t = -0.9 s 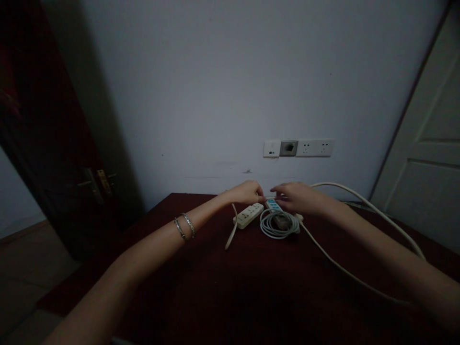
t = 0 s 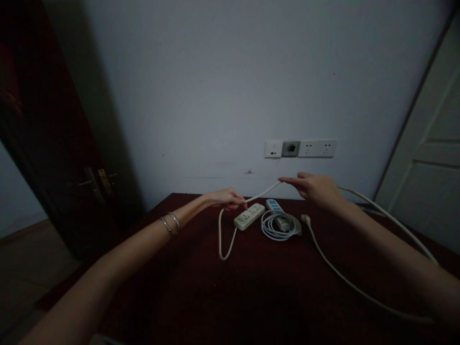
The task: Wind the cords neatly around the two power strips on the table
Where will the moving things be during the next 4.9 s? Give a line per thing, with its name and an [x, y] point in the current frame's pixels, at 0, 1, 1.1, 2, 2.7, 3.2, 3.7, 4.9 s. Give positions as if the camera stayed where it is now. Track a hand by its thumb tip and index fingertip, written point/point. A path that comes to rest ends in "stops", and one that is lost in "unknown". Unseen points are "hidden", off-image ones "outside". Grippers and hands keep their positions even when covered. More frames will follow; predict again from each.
left hand: [247, 204]/[247, 212] [257, 244]/[255, 254] [262, 255]/[258, 264] [262, 226]/[265, 229] [250, 227]/[249, 238] unknown
right hand: [295, 185]/[280, 178] [316, 180]/[308, 174] [311, 183]/[303, 177] [310, 180]/[307, 176] [306, 194]/[305, 197] [298, 203]/[300, 209] [287, 216]/[283, 208] [305, 176]/[301, 175]

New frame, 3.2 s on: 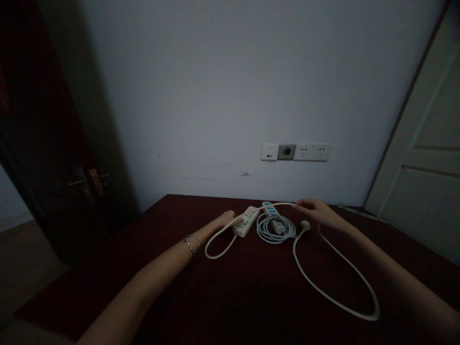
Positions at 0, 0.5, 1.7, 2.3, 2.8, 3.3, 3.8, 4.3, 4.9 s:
cream power strip with cord and plug: [246, 221] [246, 216] [243, 214] [235, 186] [251, 194] [260, 226] [246, 188] [249, 191] [258, 202]
right hand: [293, 206]/[295, 212] [282, 219]/[278, 211] [300, 180]/[296, 179] [273, 219]/[267, 224] [270, 217]/[267, 220] [268, 199]/[268, 204] [254, 206]/[253, 214] [251, 213]/[251, 198] [253, 220]/[250, 212]

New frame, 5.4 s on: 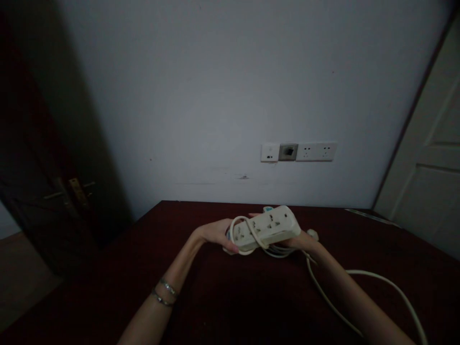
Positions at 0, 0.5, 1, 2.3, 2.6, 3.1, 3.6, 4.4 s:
cream power strip with cord and plug: [263, 230] [240, 199] [241, 196] [247, 193] [247, 194] [254, 200] [253, 215] [252, 217]
left hand: [239, 254]/[254, 230] [235, 214]/[237, 209] [243, 212]/[237, 203] [237, 203]/[231, 197] [238, 203]/[238, 201] [243, 205]/[238, 200] [246, 220]/[249, 213] [241, 212]/[241, 214]

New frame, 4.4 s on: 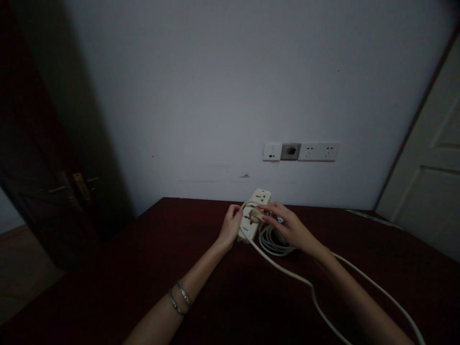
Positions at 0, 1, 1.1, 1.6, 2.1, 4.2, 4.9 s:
cream power strip with cord and plug: [253, 215] [258, 214] [258, 215] [263, 212] [262, 215] [241, 224] [248, 219]
left hand: [242, 210]/[242, 212] [249, 213]/[245, 211] [249, 213]/[245, 210] [254, 219]/[251, 213] [254, 227]/[251, 204] [239, 223]/[242, 225] [239, 216]/[249, 220]
right hand: [266, 217]/[258, 209] [266, 221]/[265, 204] [265, 221]/[265, 203] [271, 212]/[278, 212] [270, 206]/[267, 216] [367, 138]/[348, 149] [264, 219]/[259, 222]

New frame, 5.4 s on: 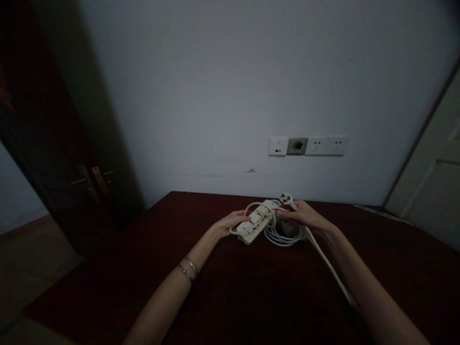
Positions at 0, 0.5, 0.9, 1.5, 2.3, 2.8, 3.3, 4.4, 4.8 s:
cream power strip with cord and plug: [257, 221] [263, 222] [268, 229] [259, 242] [242, 225] [235, 218] [239, 220] [254, 253] [252, 252]
left hand: [252, 221]/[255, 217] [254, 228]/[259, 221] [256, 231]/[264, 228] [250, 204]/[259, 209] [253, 205]/[253, 201] [240, 193]/[238, 191] [237, 197]/[235, 196] [252, 227]/[247, 228] [249, 203]/[258, 207]
right hand: [277, 211]/[277, 214] [282, 193]/[282, 191] [282, 191]/[281, 192] [259, 198]/[257, 198] [274, 189]/[278, 200] [276, 197]/[282, 210] [282, 199]/[288, 210] [272, 195]/[280, 206] [270, 194]/[276, 204]

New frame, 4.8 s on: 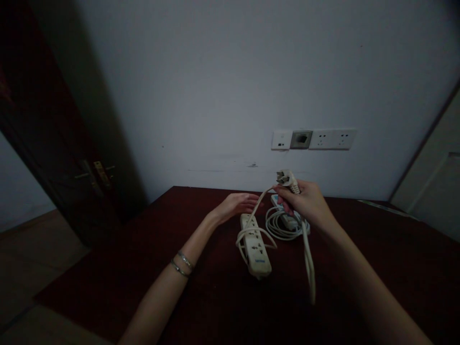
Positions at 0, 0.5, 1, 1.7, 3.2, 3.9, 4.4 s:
cream power strip with cord and plug: [254, 245] [255, 248] [263, 240] [262, 238] [250, 235] [245, 236] [247, 240]
left hand: [251, 197]/[261, 201] [263, 226]/[268, 232] [260, 232]/[264, 238] [254, 236]/[266, 235] [258, 230]/[254, 236] [234, 209]/[227, 212] [241, 215]/[240, 218]
right hand: [273, 187]/[279, 197] [272, 184]/[279, 195] [286, 184]/[291, 190] [294, 187]/[298, 195] [326, 176]/[332, 182] [320, 171]/[325, 177] [324, 168]/[330, 176]

